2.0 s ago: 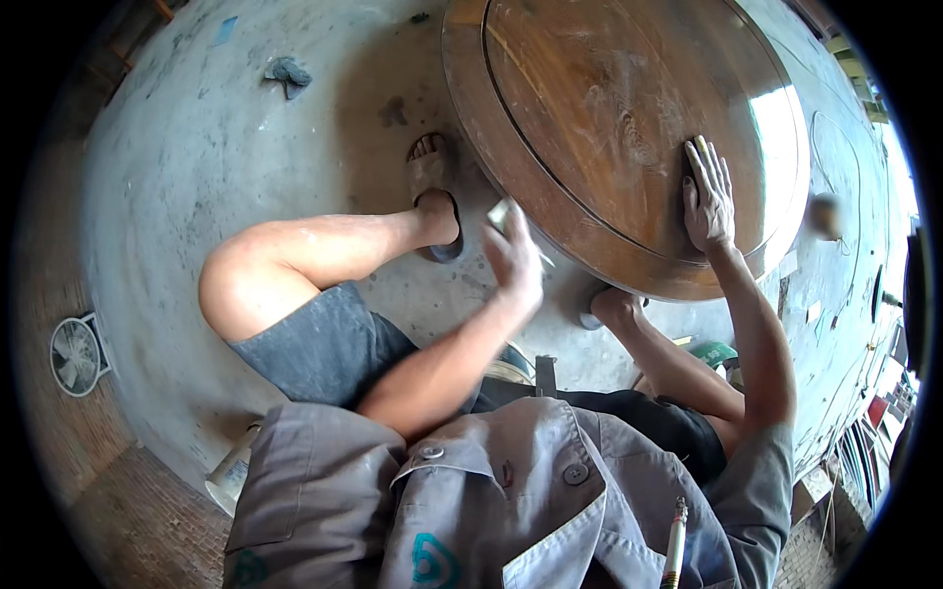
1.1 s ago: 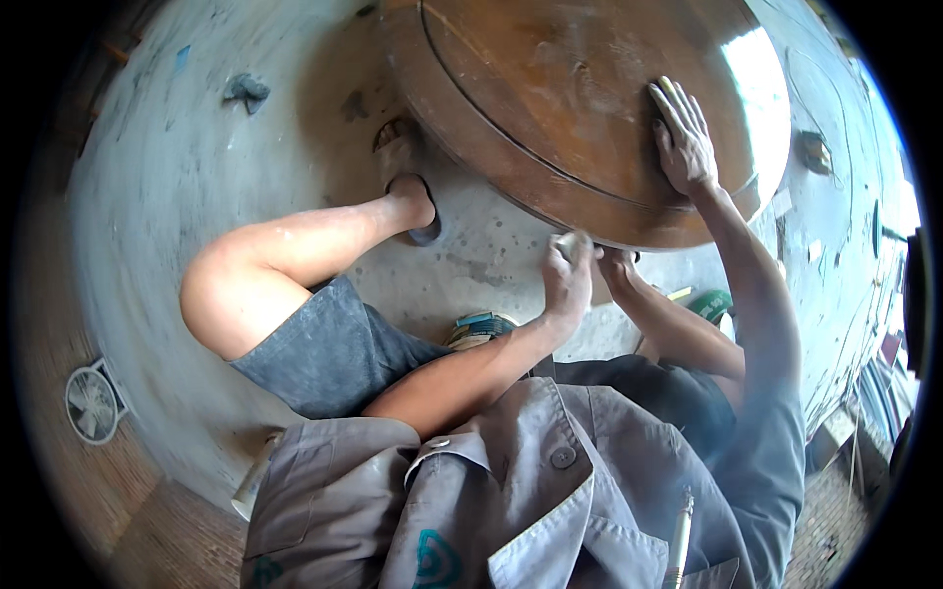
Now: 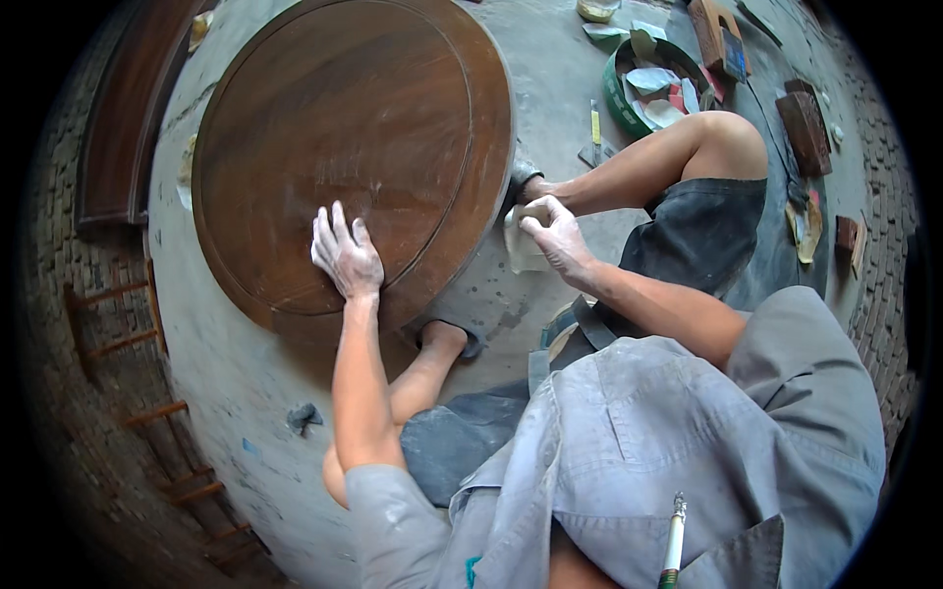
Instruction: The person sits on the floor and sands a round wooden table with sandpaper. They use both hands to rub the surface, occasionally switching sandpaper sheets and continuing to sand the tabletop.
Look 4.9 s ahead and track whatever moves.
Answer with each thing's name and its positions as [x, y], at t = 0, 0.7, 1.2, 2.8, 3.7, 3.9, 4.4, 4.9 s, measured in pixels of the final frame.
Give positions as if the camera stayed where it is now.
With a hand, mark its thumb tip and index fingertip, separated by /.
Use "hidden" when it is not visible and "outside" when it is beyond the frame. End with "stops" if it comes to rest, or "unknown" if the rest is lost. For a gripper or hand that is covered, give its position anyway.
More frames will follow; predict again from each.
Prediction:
folded worn sandpaper sheet: [523, 236] [520, 180] [502, 231] [528, 88] [488, 37] [471, 14] [469, 20] [498, 42]
left hand: [360, 220]/[337, 204] [350, 226]/[332, 208] [349, 226]/[331, 209] [352, 226]/[334, 208] [351, 241]/[332, 220] [347, 230]/[326, 213] [371, 107]/[348, 90] [370, 107]/[350, 88]
right hand: [523, 221]/[522, 214] [505, 170]/[509, 179] [490, 219]/[495, 223] [515, 87]/[518, 97] [473, 33]/[482, 40] [459, 12]/[468, 19] [453, 15]/[464, 23] [482, 40]/[491, 49]

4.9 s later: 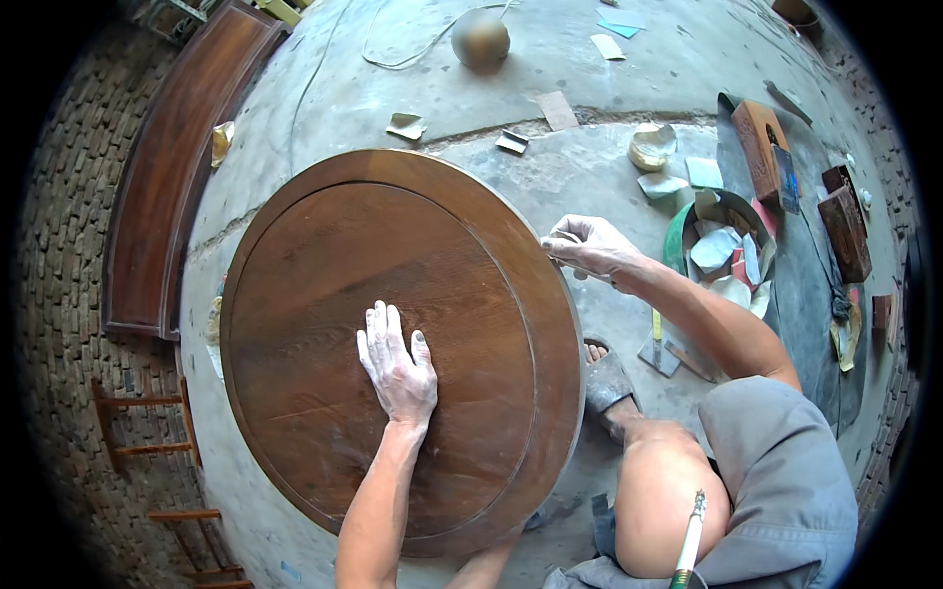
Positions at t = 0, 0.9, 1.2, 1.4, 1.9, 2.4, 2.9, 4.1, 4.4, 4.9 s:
folded worn sandpaper sheet: [560, 243] [515, 195] [534, 211] [539, 211] [544, 206] [466, 161] [481, 161] [572, 275] [490, 180] [491, 174]
right hand: [543, 244]/[552, 249] [503, 192]/[510, 196] [516, 210]/[552, 184] [521, 219]/[552, 185] [557, 212]/[540, 194] [472, 165]/[461, 165] [490, 171]/[476, 173] [581, 305]/[566, 271] [499, 190]/[486, 191] [499, 183]/[482, 190]

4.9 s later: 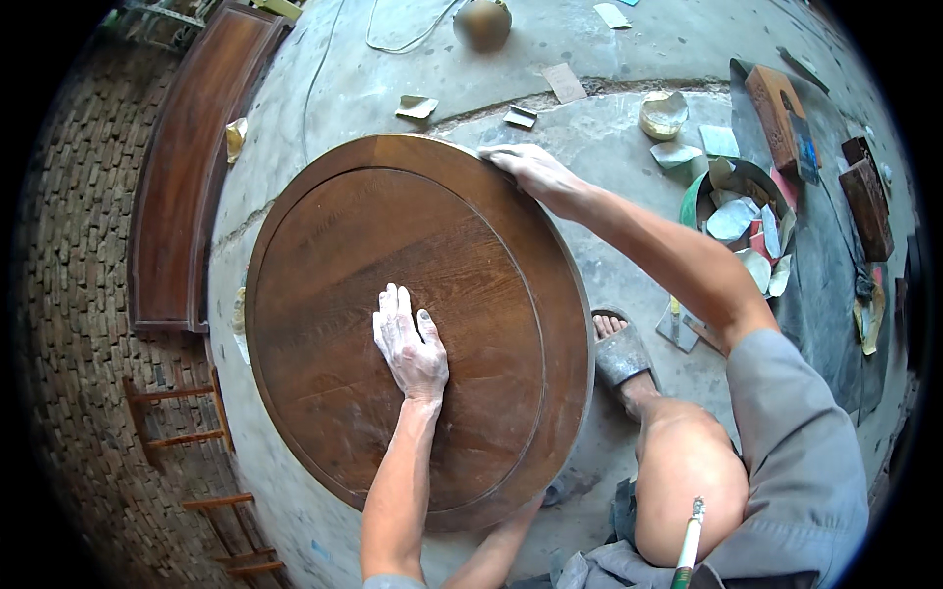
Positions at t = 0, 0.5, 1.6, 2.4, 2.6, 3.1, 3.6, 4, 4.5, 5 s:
folded worn sandpaper sheet: [488, 153] [520, 144] [545, 213] [527, 188] [552, 201] [626, 257] [393, 548] [397, 532] [372, 496] [375, 494]
right hand: [496, 162]/[481, 170] [537, 135]/[511, 150] [561, 243]/[544, 209] [534, 192]/[524, 189] [565, 219]/[550, 198] [648, 260]/[620, 242] [440, 544]/[367, 537] [404, 480]/[354, 458] [411, 356]/[375, 354] [417, 357]/[380, 354]

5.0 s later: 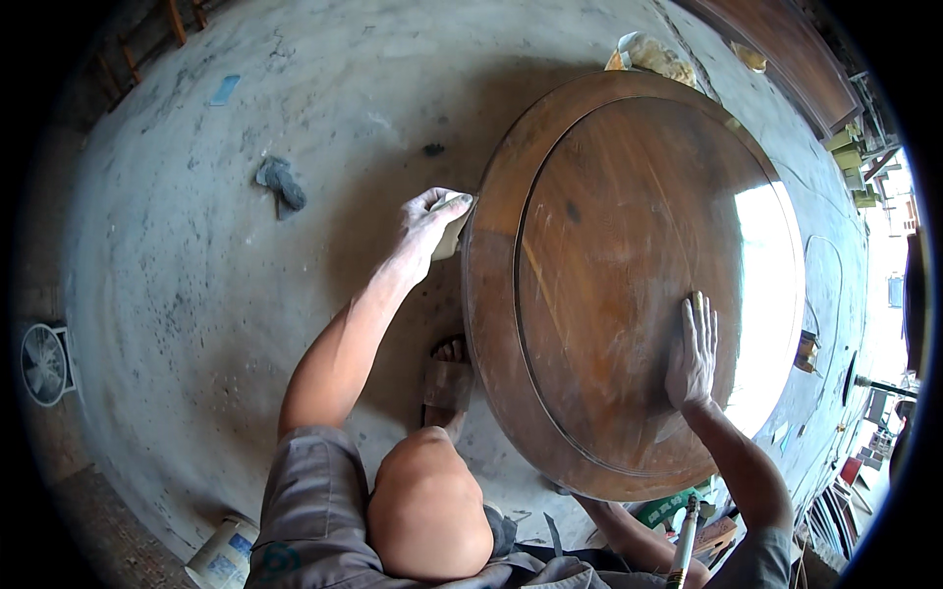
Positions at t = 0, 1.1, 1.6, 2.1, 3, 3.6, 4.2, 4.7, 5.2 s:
folded worn sandpaper sheet: [449, 231] [528, 96] [486, 140] [502, 123] [470, 238] [479, 111] [491, 127] [453, 238] [462, 312]
left hand: [467, 202]/[463, 202] [535, 96]/[536, 91] [512, 126]/[508, 126] [519, 116]/[515, 114] [459, 230]/[457, 215] [488, 109]/[482, 118] [499, 129]/[500, 138] [448, 246]/[452, 225] [460, 325]/[464, 291]

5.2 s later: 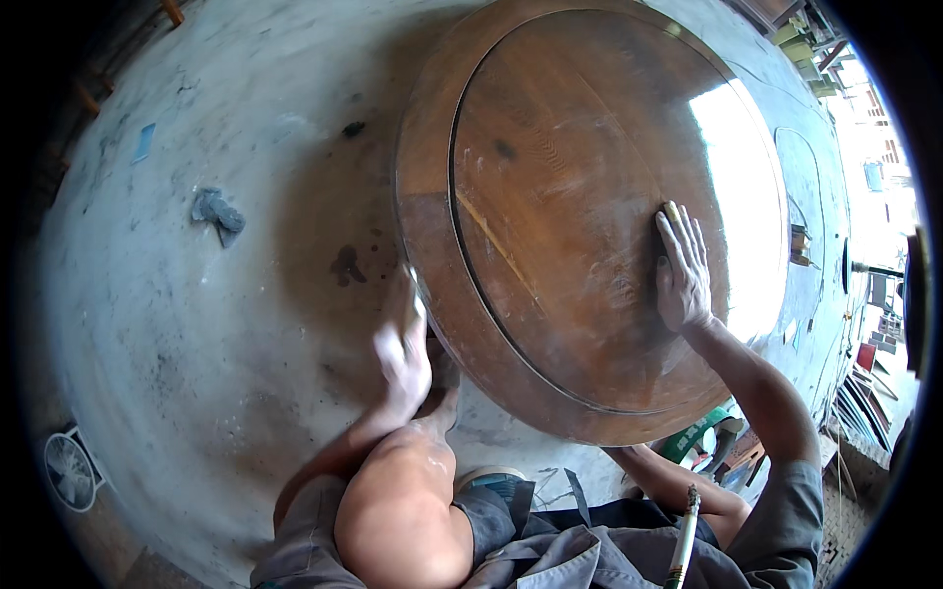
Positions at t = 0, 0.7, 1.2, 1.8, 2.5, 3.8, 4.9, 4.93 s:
round wooden table: [589, 221] [589, 221] [602, 213] [605, 204] [636, 219] stops
folded worn sandpaper sheet: [413, 287] [334, 134] [345, 94] [309, 205] [467, 360] [626, 453] hidden hidden
cigarette with green filter: [685, 537] [685, 537] [685, 537] [685, 537] [685, 537] [685, 537] outside outside
left hand: [412, 301]/[409, 264] [328, 148]/[343, 146] [364, 96]/[362, 120] [327, 205]/[337, 212] [481, 385]/[479, 385] [619, 539]/[608, 511] outside unknown
right hand: [671, 263]/[663, 215] [673, 269]/[685, 227] [638, 410]/[652, 410] [737, 292]/[756, 295] [570, 405]/[528, 403] [628, 458]/[627, 453] [650, 439]/[652, 440] [648, 448]/[650, 448]

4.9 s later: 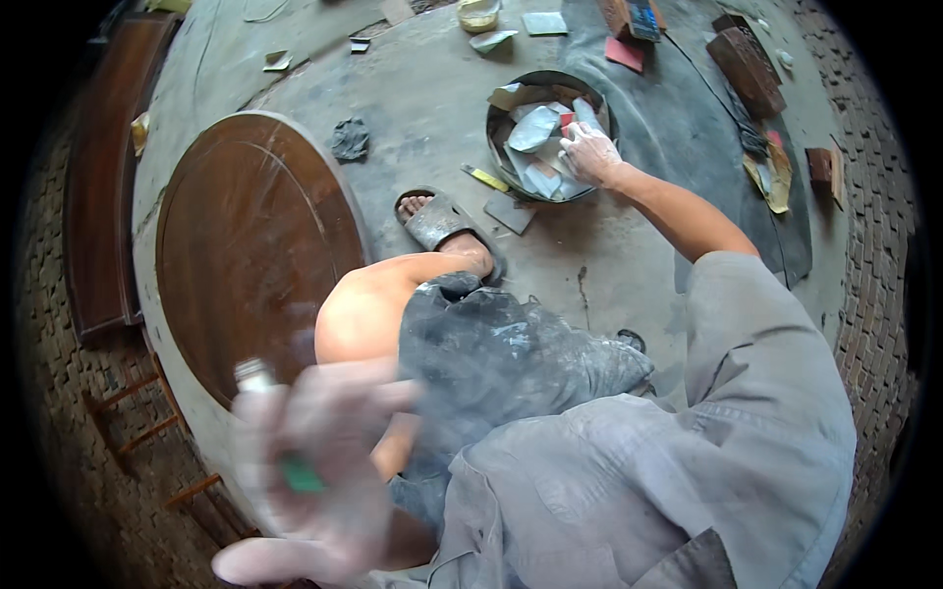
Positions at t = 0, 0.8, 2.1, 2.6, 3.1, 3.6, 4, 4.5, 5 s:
curled gray-green sandpaper sheet: hidden hidden hidden [532, 88] [532, 88] [530, 105] [270, 248] [263, 295] [268, 280]
cigarette with green filter: [270, 412] [245, 465] [254, 459] [255, 452] [252, 447] [250, 374] [260, 284] [268, 296] [286, 286]
left hand: [205, 512]/[240, 343] [220, 462]/[227, 442] [234, 449]/[244, 434] [235, 444]/[248, 430] [232, 442]/[248, 428] [253, 423]/[242, 411] [286, 322]/[217, 314] [244, 324]/[236, 316] [252, 309]/[248, 305]
right hand: [568, 162]/[577, 154] [592, 140]/[593, 132] [562, 113]/[567, 99] [533, 163]/[530, 156] [545, 140]/[546, 137] [530, 89]/[533, 99] [244, 238]/[259, 243] [237, 314]/[266, 298] [230, 275]/[242, 289]

